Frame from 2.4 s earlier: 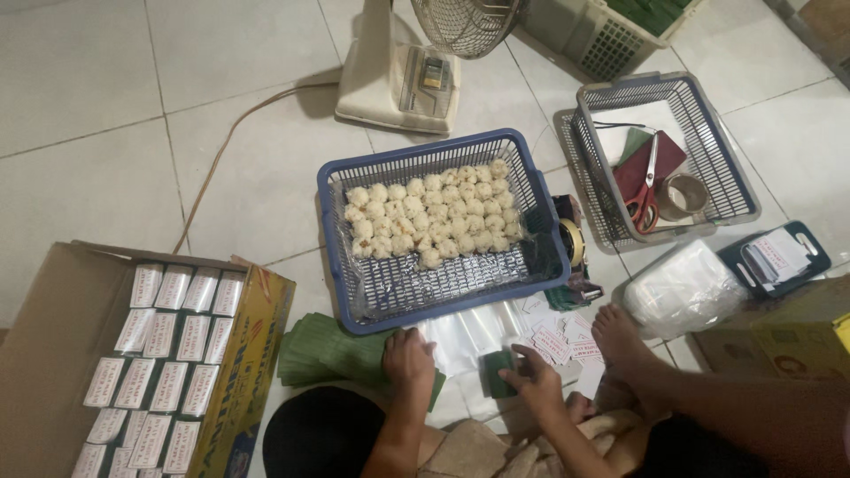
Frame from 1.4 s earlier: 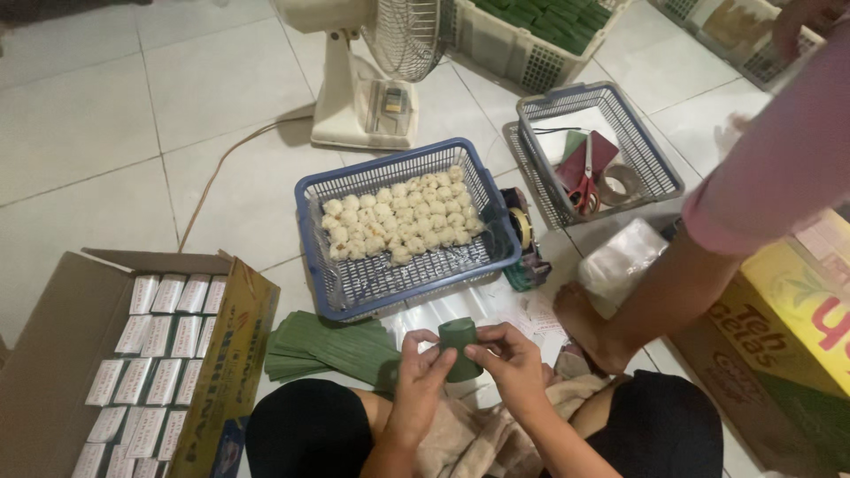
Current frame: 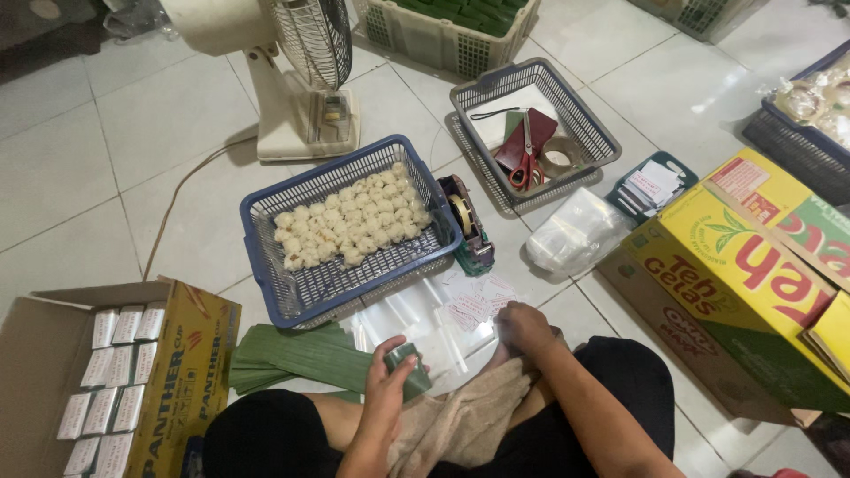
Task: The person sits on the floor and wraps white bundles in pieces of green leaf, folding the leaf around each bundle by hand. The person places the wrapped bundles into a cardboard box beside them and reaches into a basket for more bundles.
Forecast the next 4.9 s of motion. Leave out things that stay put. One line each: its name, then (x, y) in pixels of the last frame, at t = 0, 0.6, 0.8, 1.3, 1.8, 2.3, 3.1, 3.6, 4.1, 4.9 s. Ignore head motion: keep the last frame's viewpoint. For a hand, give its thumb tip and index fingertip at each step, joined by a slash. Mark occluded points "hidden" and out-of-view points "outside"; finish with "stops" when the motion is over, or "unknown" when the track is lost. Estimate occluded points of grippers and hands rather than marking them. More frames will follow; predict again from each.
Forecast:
green leaf-wrapped packet: (408, 369) (395, 363) (393, 360) (387, 362) (396, 354) (402, 340) (439, 334) (438, 327) (435, 323) (341, 347)
white label with red print: hidden (459, 347) (419, 415) (419, 338) (404, 355) hidden hidden hidden hidden hidden
clear plastic sheet: (408, 366) (393, 363) (391, 361) (384, 363) (394, 354) (401, 340) (438, 333) (437, 323) (434, 323) (336, 349)
left hand: (414, 358)/(406, 337) (401, 354)/(386, 329) (402, 354)/(387, 324) (396, 356)/(375, 322) (407, 345)/(386, 321) (412, 338)/(408, 314) (414, 325)/(415, 324) (432, 335)/(424, 324) (434, 347)/(429, 340) (349, 360)/(331, 335)
right hand: (493, 321)/(496, 319) (462, 346)/(463, 327) (424, 397)/(421, 391) (428, 335)/(431, 325) (419, 350)/(418, 337) (425, 359)/(412, 322) (476, 235)/(476, 242) (489, 252)/(492, 251) (446, 325)/(448, 300) (401, 347)/(390, 290)

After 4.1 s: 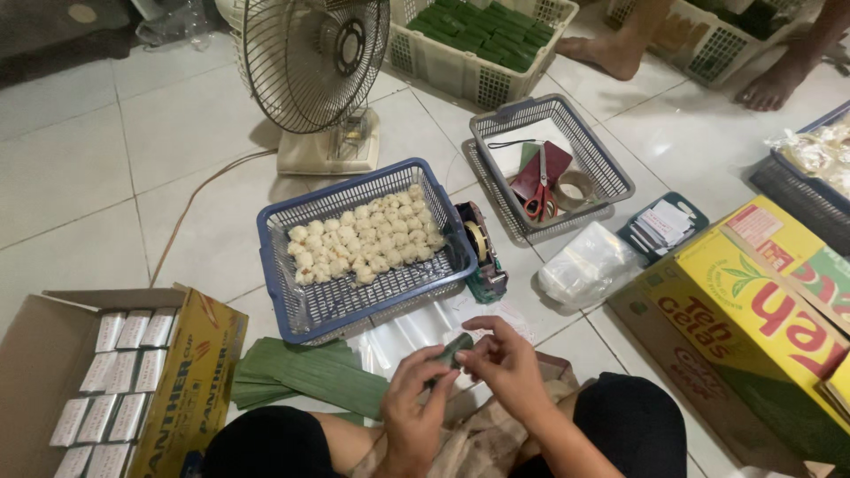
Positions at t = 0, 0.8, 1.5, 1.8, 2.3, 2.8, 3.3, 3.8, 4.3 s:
green leaf-wrapped packet: (452, 353) (356, 372) hidden hidden hidden hidden hidden hidden hidden
clear plastic sheet: (452, 353) (356, 372) hidden hidden hidden hidden hidden hidden hidden
clear plastic sheet: hidden hidden hidden hidden (436, 359) (444, 361) (439, 371) (268, 225) (364, 244)
left hand: (450, 378)/(445, 370) (364, 386)/(346, 358) (119, 446)/(104, 446) (219, 341)/(192, 326) (463, 392)/(461, 378) (456, 374)/(442, 371) (432, 360)/(429, 354) (305, 232)/(300, 227) (365, 268)/(373, 260)
right hand: (463, 356)/(465, 330) (414, 374)/(406, 315) (416, 370)/(416, 333) (495, 337)/(494, 318) (505, 333)/(508, 323) (496, 330)/(495, 325) (458, 361)/(457, 348) stops

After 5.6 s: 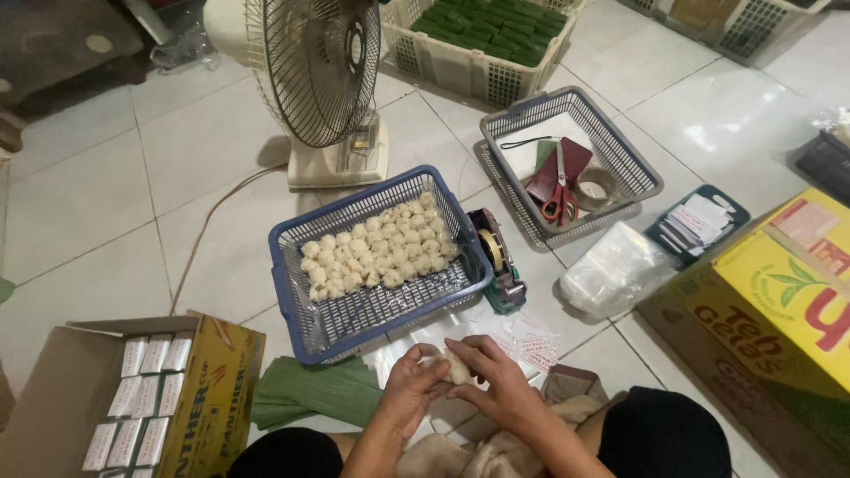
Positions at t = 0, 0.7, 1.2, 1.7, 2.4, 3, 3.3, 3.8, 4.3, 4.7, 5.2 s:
white rice bundle: (454, 368) (450, 391) (434, 392) (430, 389) (448, 377) (463, 384) (506, 372) (449, 399) (440, 403) hidden hidden
green leaf piece: (332, 390) (332, 390) (332, 390) (332, 390) (332, 390) (345, 400) (336, 395) (414, 414) (399, 460) (438, 427) (444, 395)
clear plastic sheet: (445, 365) (439, 379) (432, 385) (427, 386) (447, 377) (453, 379) (490, 366) (446, 403) (446, 407) hidden hidden
left hand: (443, 364)/(438, 356) (438, 381)/(441, 344) (403, 390)/(423, 352) (452, 387)/(434, 351) (430, 367)/(451, 359) (344, 395)/(308, 377) (339, 378)/(330, 369) (374, 393)/(425, 381) (399, 389)/(444, 360) (439, 394)/(430, 371) (435, 401)/(435, 358)
right hand: (451, 393)/(449, 343) (449, 410)/(445, 366) (445, 412)/(448, 401) (447, 420)/(457, 366) (452, 397)/(456, 358) (469, 394)/(465, 369) (512, 376)/(508, 357) (462, 403)/(459, 380) (448, 417)/(450, 384) (449, 440)/(438, 418) (450, 416)/(457, 373)

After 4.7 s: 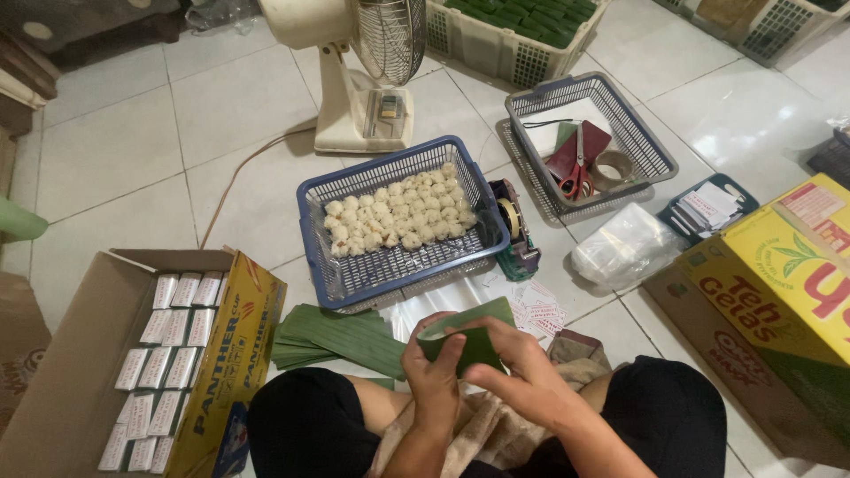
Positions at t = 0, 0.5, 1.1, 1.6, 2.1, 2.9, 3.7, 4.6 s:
green leaf piece: (467, 337) (471, 317) (474, 346) (490, 321) (497, 328) (483, 325) (463, 328) (468, 334)
clear plastic sheet: hidden hidden hidden (447, 310) (447, 310) (448, 330) (438, 328) (461, 342)
left hand: (459, 332)/(450, 314) (455, 338)/(455, 304) (469, 346)/(455, 340) (488, 318)/(477, 309) (467, 298)/(468, 289) (453, 304)/(453, 301) (426, 334)/(428, 335) (469, 339)/(456, 316)
right hand: (469, 365)/(459, 348) (467, 354)/(476, 316) (475, 358)/(489, 344) (487, 335)/(497, 311) (485, 339)/(497, 317) (478, 341)/(477, 314) (473, 335)/(477, 304) (474, 342)/(474, 330)

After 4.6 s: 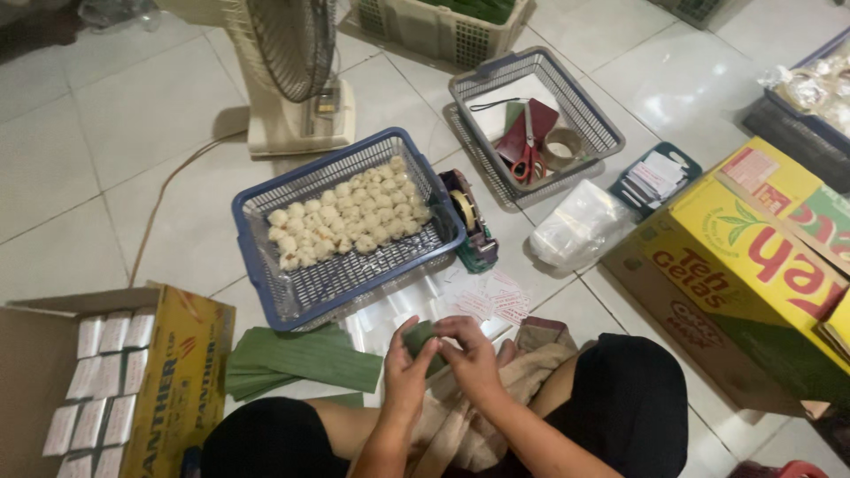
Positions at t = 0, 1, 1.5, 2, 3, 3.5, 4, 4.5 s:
green leaf piece: (425, 345) (425, 348) (419, 352) (422, 351) (415, 357) (416, 357) (405, 359) (397, 367)
clear plastic sheet: (425, 345) (425, 349) (418, 353) (421, 351) (415, 357) (416, 357) (404, 359) (397, 367)
left hand: (432, 342)/(418, 318) (432, 336)/(421, 319) (424, 339)/(413, 322) (428, 338)/(417, 322) (420, 345)/(407, 328) (421, 344)/(409, 328) (411, 342)/(397, 328) (403, 348)/(389, 334)
right hand: (437, 345)/(437, 332) (477, 311)/(481, 307) (473, 315)/(481, 306) (475, 309)/(476, 306) (474, 316)/(475, 301) (475, 316)/(478, 309) (489, 301)/(491, 297) (481, 304)/(492, 300)

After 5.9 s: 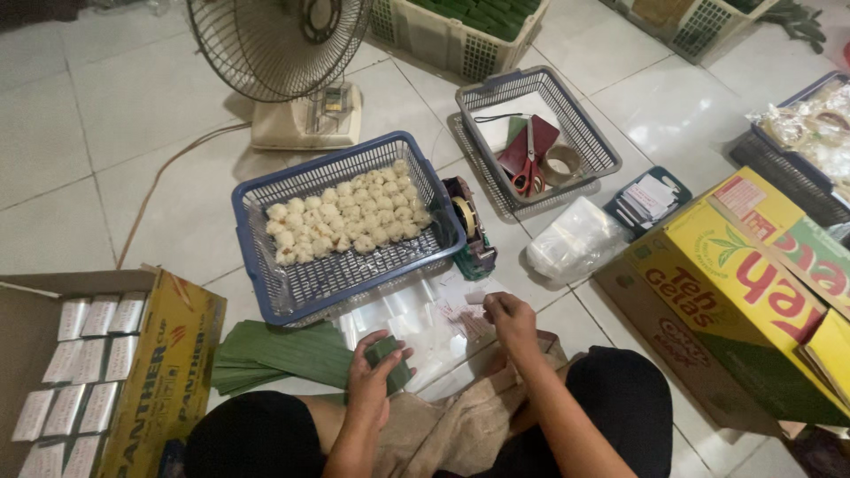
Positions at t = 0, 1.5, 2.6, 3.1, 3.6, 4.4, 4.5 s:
green leaf piece: (388, 362) (406, 349) (409, 332) (405, 322) (434, 333) (414, 338) (409, 346)
white label with red print: (477, 300) (418, 333) hidden hidden hidden hidden hidden
clear plastic sheet: (388, 362) (406, 349) (409, 332) (405, 322) (434, 333) (414, 338) (409, 346)
left hand: (399, 351)/(386, 330) (411, 351)/(399, 321) (386, 310)/(386, 313) (405, 338)/(398, 330) (435, 353)/(429, 346) (410, 357)/(395, 334) (407, 368)/(393, 340)
right hand: (486, 294)/(479, 298) (430, 370)/(425, 332) (461, 238)/(464, 244) (483, 257)/(484, 258) (450, 341)/(452, 313) (470, 233)/(473, 221) (493, 212)/(503, 175)

